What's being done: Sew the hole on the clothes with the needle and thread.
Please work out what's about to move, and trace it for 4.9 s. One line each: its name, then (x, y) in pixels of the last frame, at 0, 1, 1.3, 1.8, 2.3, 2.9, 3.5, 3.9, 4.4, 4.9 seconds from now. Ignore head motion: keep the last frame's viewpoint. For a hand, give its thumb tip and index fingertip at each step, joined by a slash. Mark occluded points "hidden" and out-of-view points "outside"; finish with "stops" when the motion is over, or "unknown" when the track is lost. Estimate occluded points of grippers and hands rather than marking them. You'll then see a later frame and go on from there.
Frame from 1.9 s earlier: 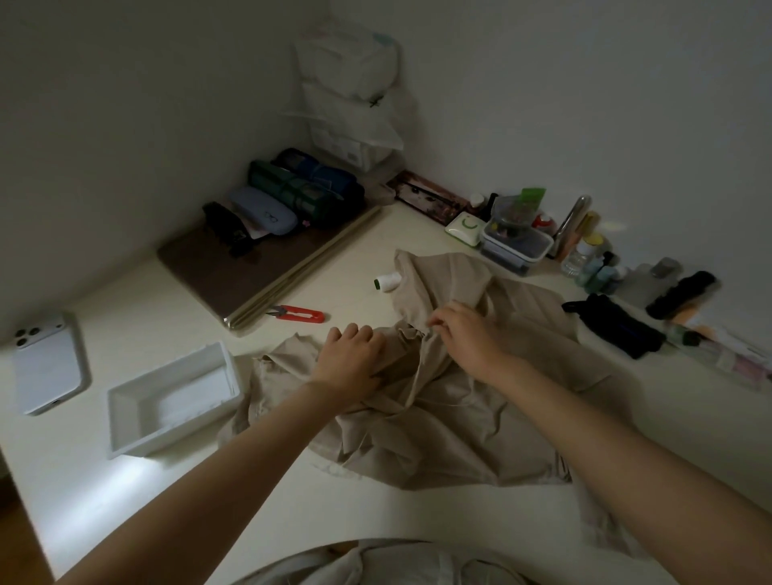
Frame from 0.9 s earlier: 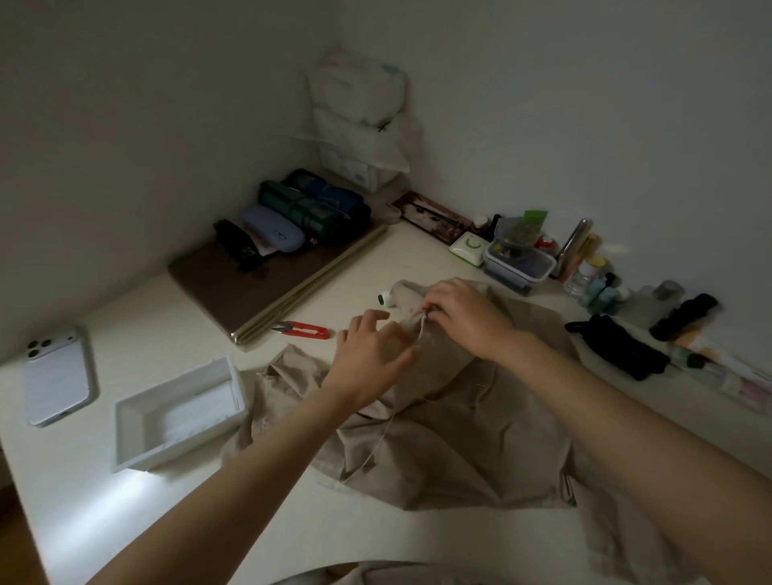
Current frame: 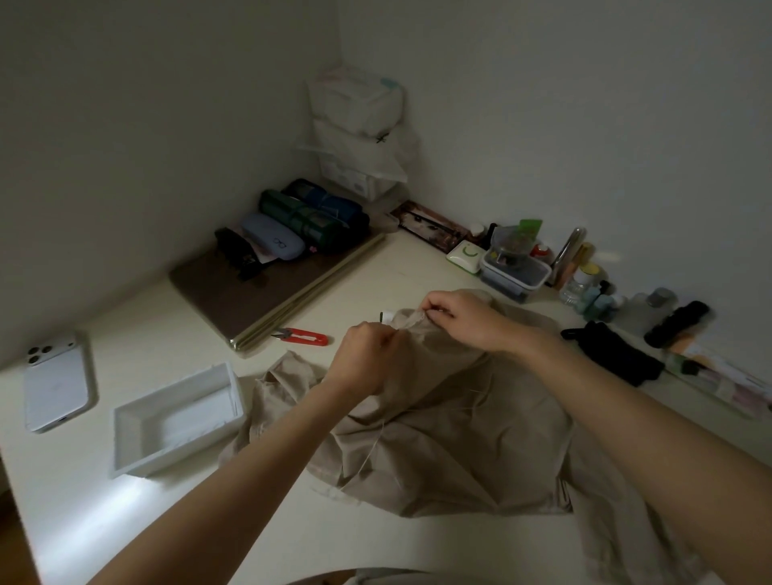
beige garment: (444, 416) (446, 417) (447, 415) (448, 418) (449, 420) (449, 417) (449, 424) (453, 427) (473, 423) (478, 424)
left hand: (397, 327)/(395, 347) (384, 347)/(367, 375) (379, 342)/(362, 371) (389, 341)/(369, 373) (390, 354)/(374, 373) (365, 385)/(349, 398) (341, 382)/(325, 394) (328, 396)/(310, 411) (320, 453)/(314, 452) (308, 437)/(303, 399)
right hand: (424, 310)/(416, 316) (439, 302)/(438, 307) (450, 298)/(451, 309) (419, 327)/(405, 307) (389, 342)/(386, 349) (432, 331)/(430, 335) (368, 366)/(369, 370) (384, 395)/(373, 370) (329, 424)/(331, 413) (328, 427)/(334, 427)

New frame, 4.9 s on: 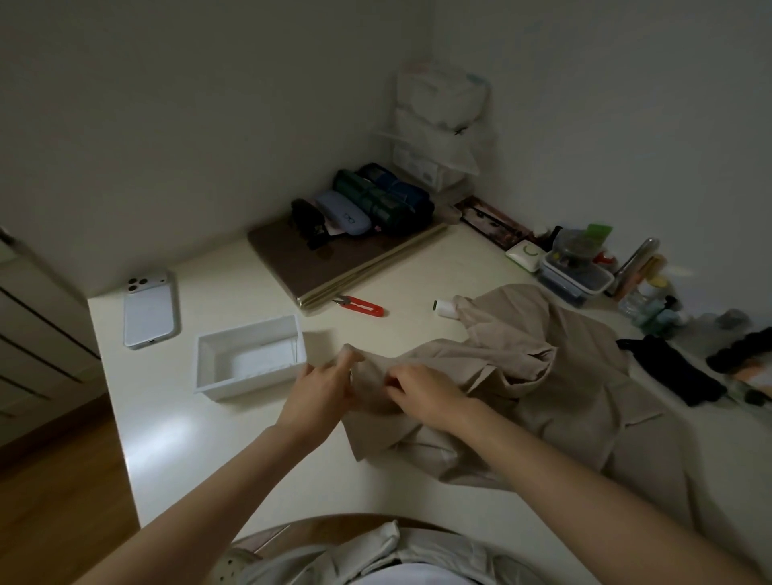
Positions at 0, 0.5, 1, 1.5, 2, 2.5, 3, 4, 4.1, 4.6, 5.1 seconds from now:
beige garment: (528, 404) (524, 406) (514, 402) (494, 396) (494, 399) (497, 401) (493, 402) (500, 399) (499, 401) (495, 404) (484, 405)
left hand: (365, 388)/(364, 354) (332, 412)/(346, 393) (323, 350)/(323, 352) (338, 315)/(331, 312) (331, 307)/(330, 302) (321, 304)/(318, 306) (291, 290)/(294, 293) (352, 334)/(366, 319) (371, 331)/(383, 322) (359, 342)/(358, 345) (315, 350)/(314, 360)
right hand: (382, 385)/(385, 387) (347, 382)/(361, 379) (355, 309)/(350, 312) (330, 298)/(322, 293) (335, 299)/(330, 292) (329, 300)/(328, 295) (365, 307)/(367, 314) (364, 346)/(353, 348) (366, 344)/(353, 345) (390, 351)/(392, 350) (410, 345)/(423, 355)

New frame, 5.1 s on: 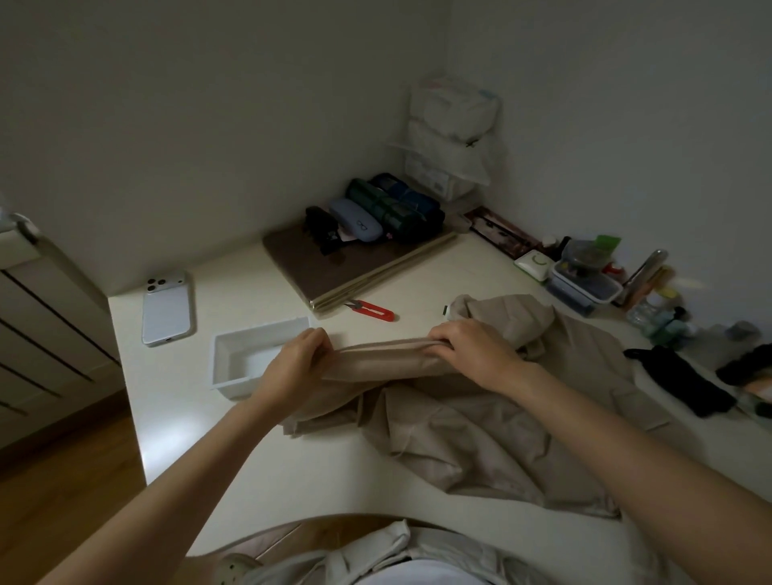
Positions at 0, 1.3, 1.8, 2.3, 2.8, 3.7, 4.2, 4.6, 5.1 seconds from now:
beige garment: (495, 408) (481, 404) (483, 406) (484, 409) (486, 406) (506, 409) stops
sewing needle with white thread: hidden hidden hidden hidden hidden hidden hidden (502, 398) (484, 369)
left hand: (329, 350)/(328, 359) (383, 326)/(385, 335) (401, 331)/(401, 342) (439, 337)/(434, 324) (433, 329)/(432, 337) (435, 336)/(434, 341) (440, 342)/(436, 347) (441, 343)/(439, 349) (426, 335)/(427, 338)
right hand: (422, 348)/(435, 358) (445, 328)/(441, 319) (433, 322)/(440, 325) (427, 326)/(427, 324) (448, 314)/(443, 312) (500, 401)/(499, 401) (490, 445)/(486, 429) (497, 398)/(510, 420) (490, 376)/(492, 386)

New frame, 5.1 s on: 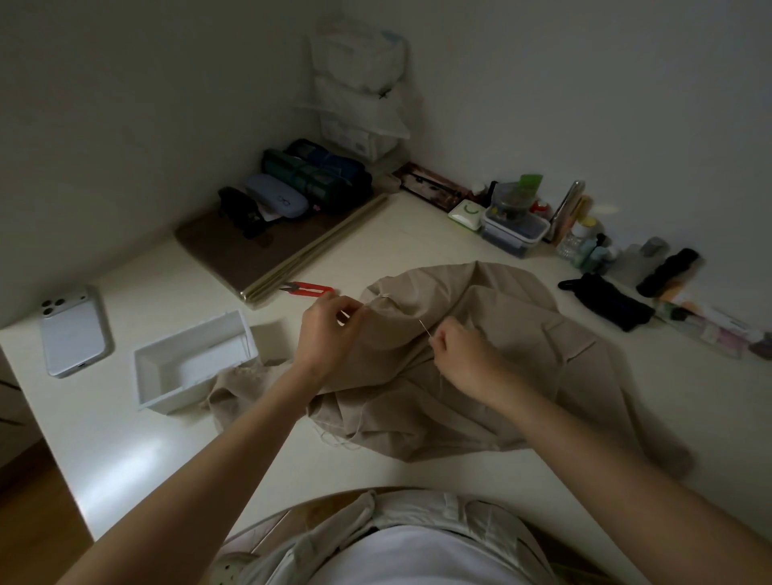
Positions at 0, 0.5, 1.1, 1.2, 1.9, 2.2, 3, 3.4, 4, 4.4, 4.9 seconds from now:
beige garment: (454, 365) (453, 363) (454, 365) (453, 364) (445, 365) (445, 366) (444, 367) (445, 366) (433, 371) stops
sewing needle with white thread: (426, 328) (392, 302) (378, 302) (375, 307) (352, 284) (346, 281) (349, 271) (355, 275) (376, 214) (368, 284) (391, 224)
left hand: (362, 306)/(364, 308) (358, 307)/(362, 308) (354, 322)/(365, 315) (357, 324)/(369, 317) (348, 287)/(354, 289) (354, 290)/(360, 292) (356, 283)/(367, 291) (362, 297)/(369, 301) (351, 316)/(350, 324) (357, 318)/(356, 321) (359, 330)/(361, 327)
right hand: (432, 334)/(436, 344) (396, 305)/(395, 312) (385, 311)/(383, 317) (381, 310)/(380, 316) (368, 295)/(364, 295) (360, 282)/(360, 287) (364, 288)/(364, 286) (352, 278)/(351, 281) (383, 211)/(368, 220) (357, 309)/(359, 310) (386, 219)/(389, 224)

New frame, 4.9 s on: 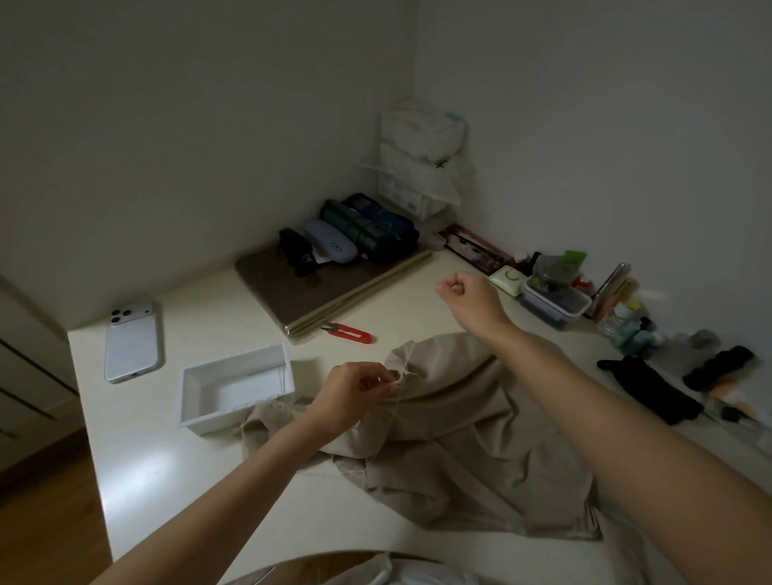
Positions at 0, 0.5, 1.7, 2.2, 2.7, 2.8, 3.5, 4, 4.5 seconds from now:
sewing needle with white thread: (439, 286) (404, 343) (441, 321) (416, 352) (458, 339) (429, 342) (460, 338) (421, 350) (389, 356)
left hand: (396, 383)/(399, 380) (403, 387)/(405, 385) (404, 391)/(406, 390) (405, 389)/(408, 388) (408, 390)/(410, 391) (409, 392)/(411, 392) (405, 390)/(408, 389) stops
right hand: (435, 281)/(437, 285) (396, 365)/(396, 367) (435, 325)/(439, 334) (411, 379)/(404, 376) (461, 345)/(455, 350) (441, 354)/(421, 351) (459, 340)/(464, 356) (411, 370)/(413, 376) (386, 359)/(379, 377)

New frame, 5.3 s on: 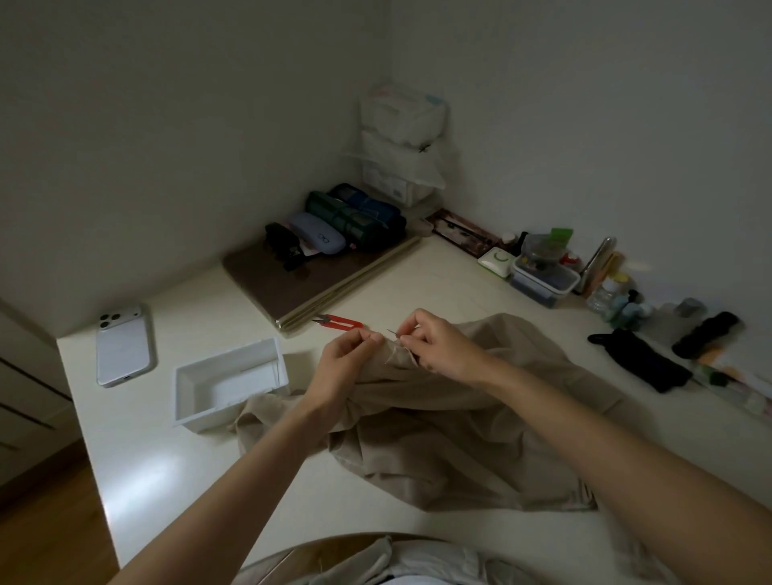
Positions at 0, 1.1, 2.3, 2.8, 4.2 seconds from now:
sewing needle with white thread: (394, 333) (411, 335) (415, 334) (410, 330) (415, 322)
left hand: (381, 333)/(388, 348) (373, 352)/(374, 352) (366, 365)/(360, 358) (393, 355)/(382, 351) (405, 347)/(400, 345)
right hand: (398, 334)/(395, 333) (412, 333)/(408, 339) (418, 334)/(414, 339) (414, 330)/(410, 335) (419, 318)/(414, 324)

